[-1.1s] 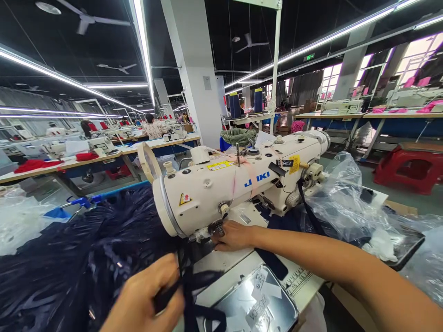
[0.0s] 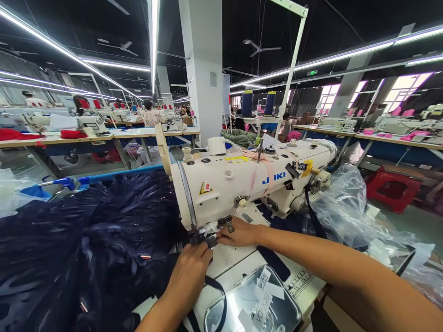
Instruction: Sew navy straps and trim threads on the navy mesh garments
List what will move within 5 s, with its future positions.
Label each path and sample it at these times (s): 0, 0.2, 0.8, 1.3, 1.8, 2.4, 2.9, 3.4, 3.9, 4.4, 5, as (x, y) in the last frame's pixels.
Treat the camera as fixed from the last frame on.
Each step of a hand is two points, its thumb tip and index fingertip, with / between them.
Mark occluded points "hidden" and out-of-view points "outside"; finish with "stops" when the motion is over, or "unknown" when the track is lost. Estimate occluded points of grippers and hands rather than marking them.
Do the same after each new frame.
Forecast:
navy mesh garment with straps: (166, 272) (166, 273) (168, 282) (168, 283) (169, 286) (165, 286) (166, 282) (165, 280) (165, 281) (153, 285) (150, 279)
left hand: (196, 264)/(209, 265) (203, 271)/(215, 270) (206, 297)/(214, 275) (212, 293)/(213, 278) (212, 294)/(213, 279) (200, 300)/(213, 279) (201, 287)/(213, 269) (201, 279)/(213, 261) (202, 272)/(212, 256) (191, 274)/(211, 260) (188, 266)/(205, 258)
right hand: (217, 241)/(220, 239) (218, 242)/(219, 239) (211, 249)/(210, 256) (212, 249)/(212, 257) (212, 251)/(214, 260) (213, 252)/(211, 258) (219, 251)/(205, 252) (220, 246)/(205, 247) (220, 243)/(204, 244) (216, 248)/(206, 246) (213, 251)/(205, 254)

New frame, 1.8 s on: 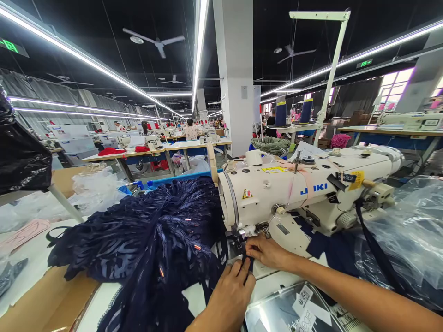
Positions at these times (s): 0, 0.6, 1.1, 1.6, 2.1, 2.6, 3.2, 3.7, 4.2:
navy mesh garment with straps: (213, 272) (211, 272) (211, 268) (210, 266) (211, 268) (203, 267) (200, 262) (199, 260) (197, 258)
left hand: (250, 290)/(251, 277) (239, 291)/(250, 277) (240, 280)/(251, 268) (239, 274)/(249, 261) (240, 268)/(248, 256) (231, 267)/(248, 259) (229, 259)/(243, 256) (221, 266)/(243, 256) (220, 267)/(242, 256)
right hand: (249, 251)/(251, 260) (250, 252)/(248, 258) (255, 252)/(243, 251) (256, 248)/(242, 247) (256, 245)/(241, 243) (252, 249)/(243, 245) (250, 251)/(242, 253) (252, 254)/(245, 255) (251, 253)/(245, 255)

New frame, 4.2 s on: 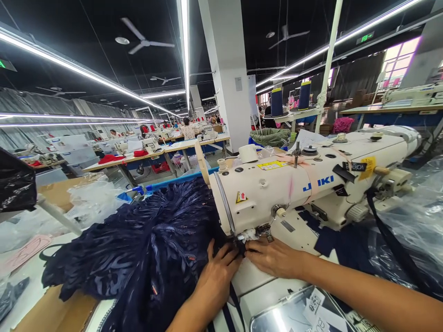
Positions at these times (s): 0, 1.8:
left hand: (222, 275)/(245, 260) (232, 254)/(233, 245)
right hand: (255, 257)/(249, 259) (247, 241)/(242, 247)

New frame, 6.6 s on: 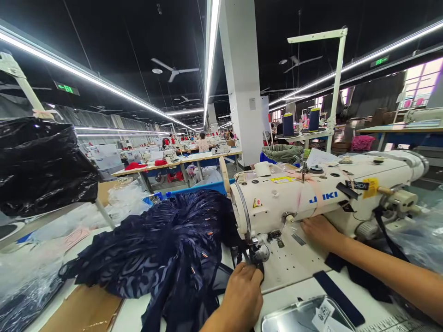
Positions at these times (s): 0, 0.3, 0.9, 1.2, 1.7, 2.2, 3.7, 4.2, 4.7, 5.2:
navy mesh garment with straps: (221, 277) (221, 276) (223, 275) (224, 277) (224, 275) (224, 277) (224, 271) (215, 271) (216, 269) (215, 264)
left hand: (254, 292)/(263, 284) (256, 288)/(267, 270) (252, 295)/(268, 280) (253, 295)/(264, 279) (253, 293)/(263, 287) (252, 293)/(263, 285) (254, 268)/(264, 264) (248, 263)/(258, 263) (244, 270)/(260, 265) (238, 271)/(257, 263)

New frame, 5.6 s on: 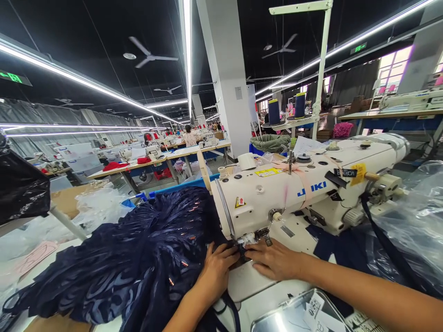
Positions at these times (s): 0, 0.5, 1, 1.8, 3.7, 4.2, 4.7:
navy mesh garment with straps: hidden hidden hidden hidden (221, 256) (209, 280) (210, 282)
left hand: (224, 267)/(244, 258) (234, 262)/(233, 262) (234, 258)/(237, 246) (234, 257)/(237, 248) (242, 267)/(256, 267) (242, 295)/(257, 280) (243, 296)/(254, 280)
right hand: (256, 265)/(245, 259) (248, 242)/(243, 243) (250, 247)/(250, 250) (249, 249)/(247, 247) unknown

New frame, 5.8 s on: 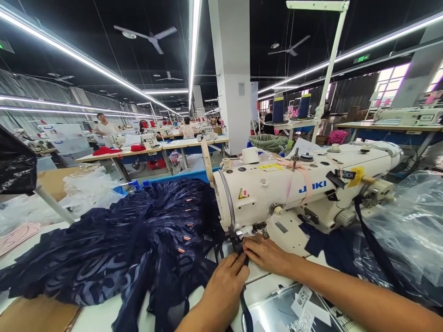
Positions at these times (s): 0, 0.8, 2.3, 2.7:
navy mesh garment with straps: (202, 270) (200, 270) (198, 259) (195, 262)
left hand: (231, 284)/(244, 279) (236, 279)/(248, 270) (227, 261)/(243, 259) (230, 260)/(241, 256)

